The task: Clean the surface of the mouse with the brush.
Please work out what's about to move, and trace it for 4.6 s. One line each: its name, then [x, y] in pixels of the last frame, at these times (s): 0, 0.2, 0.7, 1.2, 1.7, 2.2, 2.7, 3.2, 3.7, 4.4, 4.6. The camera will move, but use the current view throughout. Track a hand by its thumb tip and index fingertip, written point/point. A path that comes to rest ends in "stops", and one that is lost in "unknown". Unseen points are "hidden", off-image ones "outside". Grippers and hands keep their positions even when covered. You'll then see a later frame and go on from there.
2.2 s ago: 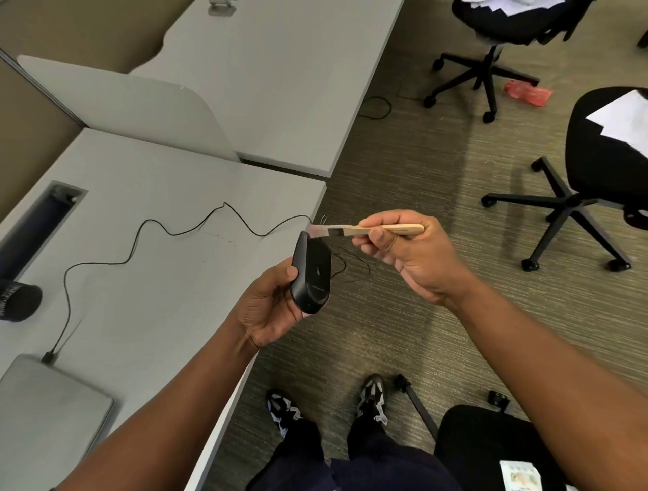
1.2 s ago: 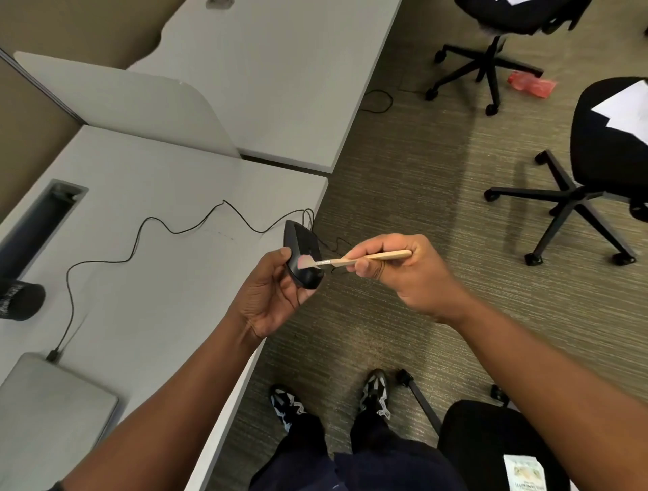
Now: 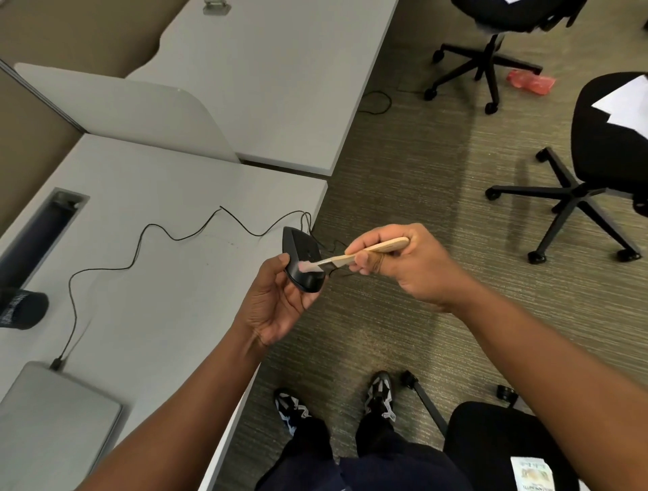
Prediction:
black wired mouse: [303, 259] [302, 261] [300, 266] [304, 274] [313, 280] [322, 291] [319, 291] [311, 285] [308, 284] [316, 288] [313, 288]
small wooden-handled brush: [354, 256] [370, 261] [372, 264] [372, 263] [368, 238] [375, 239] [378, 238] [374, 238] [379, 250] [367, 239] [379, 236]
left hand: [300, 262]/[315, 256] [300, 265]/[319, 253] [298, 270]/[315, 254] [300, 279]/[319, 263] [306, 283]/[325, 265] [316, 287]/[335, 277] [315, 296]/[330, 277] [301, 287]/[329, 264] [300, 284]/[329, 263] [307, 291]/[326, 272] [304, 289]/[326, 270]
right hand: [356, 259]/[349, 256] [367, 264]/[361, 261] [371, 265]/[364, 263] [371, 266]/[365, 262] [367, 243]/[362, 237] [376, 242]/[370, 237] [377, 240]/[371, 236] [379, 241]/[371, 236] [378, 246]/[373, 243] [365, 242]/[360, 241] [379, 238]/[374, 233]

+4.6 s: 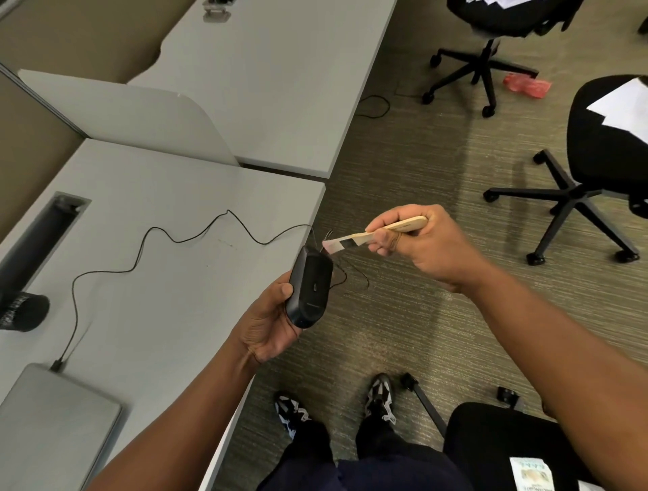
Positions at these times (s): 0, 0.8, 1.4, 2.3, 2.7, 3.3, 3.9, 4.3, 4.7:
black wired mouse: [310, 286] [312, 285] [308, 277] [298, 260] [297, 257] [301, 263] [301, 261] [307, 263] [320, 273]
small wooden-handled brush: [375, 235] [359, 232] [365, 235] [361, 270] [364, 275] [373, 244] [366, 261] [372, 258] [350, 239]
left hand: [301, 287]/[324, 269] [302, 283]/[327, 269] [300, 276]/[324, 262] [294, 263]/[307, 251] [295, 260]/[309, 249] [297, 262]/[322, 248] [297, 262]/[320, 249] [305, 263]/[323, 249] [324, 271]/[329, 259]
right hand: [375, 237]/[369, 232] [363, 234]/[357, 230] [365, 234]/[362, 232] [361, 273]/[352, 266] [366, 278]/[356, 271] [372, 247]/[365, 242] [363, 259]/[358, 262] [372, 256]/[365, 253] [349, 246]/[338, 238]

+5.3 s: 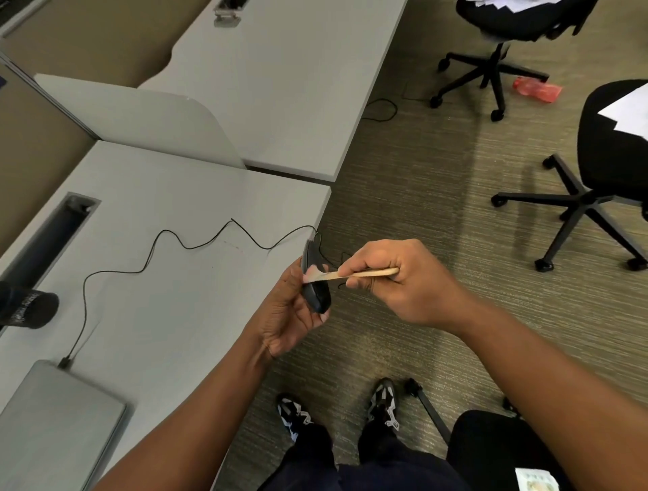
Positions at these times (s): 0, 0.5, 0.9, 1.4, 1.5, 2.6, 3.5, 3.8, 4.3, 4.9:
black wired mouse: [315, 276] [309, 267] [312, 265] [319, 280] [322, 282] [336, 294] [325, 290] [329, 288] [329, 289] [329, 281]
small wooden-handled brush: [350, 274] [365, 289] [369, 285] [358, 248] [351, 250] [350, 249] [346, 271] [364, 258] [372, 248] [373, 245]
left hand: [312, 270]/[327, 267] [306, 256]/[319, 267] [309, 249]/[317, 259] [310, 263]/[315, 256] [309, 269]/[316, 257] [335, 301]/[313, 253] [335, 307]/[296, 241] [338, 309]/[298, 240] [337, 310]/[300, 235] [333, 301]/[299, 237]
right hand: [351, 283]/[340, 275] [369, 293]/[354, 295] [370, 292]/[359, 293] [355, 253]/[346, 248] [350, 255]/[340, 249] [350, 257]/[341, 258] [350, 276]/[337, 280] [363, 263]/[356, 268] [370, 252]/[366, 254] [372, 249]/[367, 251]

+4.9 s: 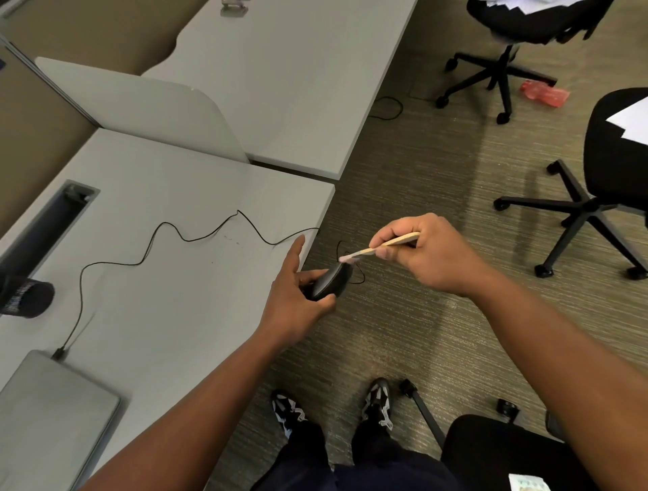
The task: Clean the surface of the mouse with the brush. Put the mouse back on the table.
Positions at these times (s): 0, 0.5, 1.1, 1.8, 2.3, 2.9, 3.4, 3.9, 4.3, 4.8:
black wired mouse: [331, 281] [331, 287] [334, 290] [330, 278] [328, 276] [321, 275] [317, 278] [313, 274] [304, 256] [170, 152]
small wooden-handled brush: [379, 247] [361, 268] [376, 256] [372, 264] [355, 273] [369, 274] [388, 275] [344, 280] [332, 258] [238, 151]
left hand: [335, 302]/[302, 235] [335, 292]/[301, 240] [335, 292]/[304, 243] [324, 276]/[299, 249] [320, 270]/[296, 253] [316, 274]/[295, 256] [316, 284]/[299, 250] [313, 279]/[297, 250] [291, 249]/[282, 235] [220, 243]/[243, 259]
right hand: [378, 252]/[372, 253] [365, 274]/[356, 274] [374, 262]/[365, 261] [367, 266]/[361, 268] [352, 280]/[343, 278] [368, 277]/[364, 281] [379, 266]/[361, 271] [305, 309]/[325, 255] [296, 285]/[311, 251] [185, 181]/[196, 144]

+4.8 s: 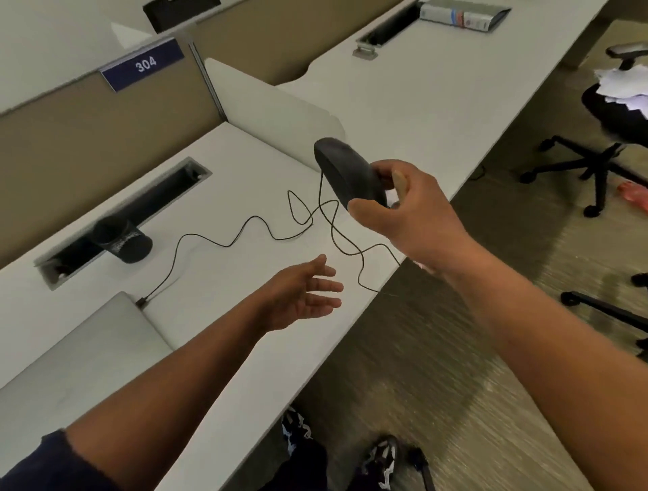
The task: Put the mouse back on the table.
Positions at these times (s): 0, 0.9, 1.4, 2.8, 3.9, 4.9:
black wired mouse: [349, 175] [302, 248] [292, 280] [295, 268] stops
small wooden-handled brush: [401, 188] [330, 258] [307, 280] [313, 262] [145, 219] [107, 236]
left hand: [327, 256]/[336, 275] [228, 154]/[245, 158] [247, 202]/[243, 214] [256, 240]/[251, 241] [142, 332]/[109, 302] [140, 335]/[112, 311]
right hand: [349, 201]/[361, 172] [304, 269]/[306, 238] [291, 298]/[296, 269] [299, 265]/[304, 245] [146, 215]/[138, 213] [118, 237]/[99, 231]

